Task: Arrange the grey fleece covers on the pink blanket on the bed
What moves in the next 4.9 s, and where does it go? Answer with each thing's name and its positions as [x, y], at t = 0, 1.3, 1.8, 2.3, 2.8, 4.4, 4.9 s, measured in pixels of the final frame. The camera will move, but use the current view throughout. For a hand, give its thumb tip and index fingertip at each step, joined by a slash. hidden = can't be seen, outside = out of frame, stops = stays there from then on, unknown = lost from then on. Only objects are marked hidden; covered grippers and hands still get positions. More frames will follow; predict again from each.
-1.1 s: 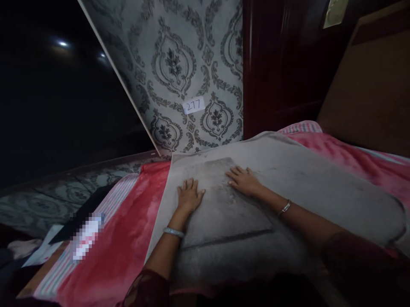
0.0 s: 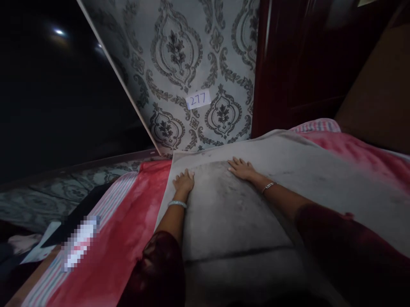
small folded grey fleece cover: [221, 205] [228, 207] [228, 203] [229, 209] [227, 208] [223, 207] outside
left hand: [193, 174]/[186, 171] [225, 238]/[222, 231] [230, 233]/[226, 224] [210, 251]/[209, 247] [192, 234]/[185, 223] unknown
right hand: [228, 169]/[228, 163] [272, 222]/[263, 203] [295, 229]/[281, 217] [272, 228]/[262, 229] [274, 236]/[272, 222] [265, 235]/[260, 224] outside/[408, 224]

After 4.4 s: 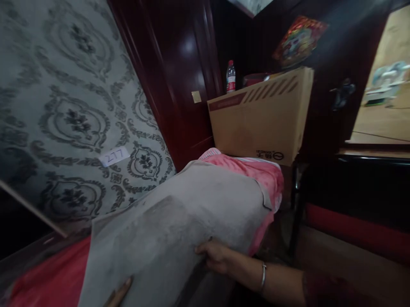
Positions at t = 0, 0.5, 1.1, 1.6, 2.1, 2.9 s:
small folded grey fleece cover: [160, 252] [213, 204] outside outside outside outside
right hand: [197, 252]/[194, 246] [233, 210]/[220, 199] outside outside outside outside

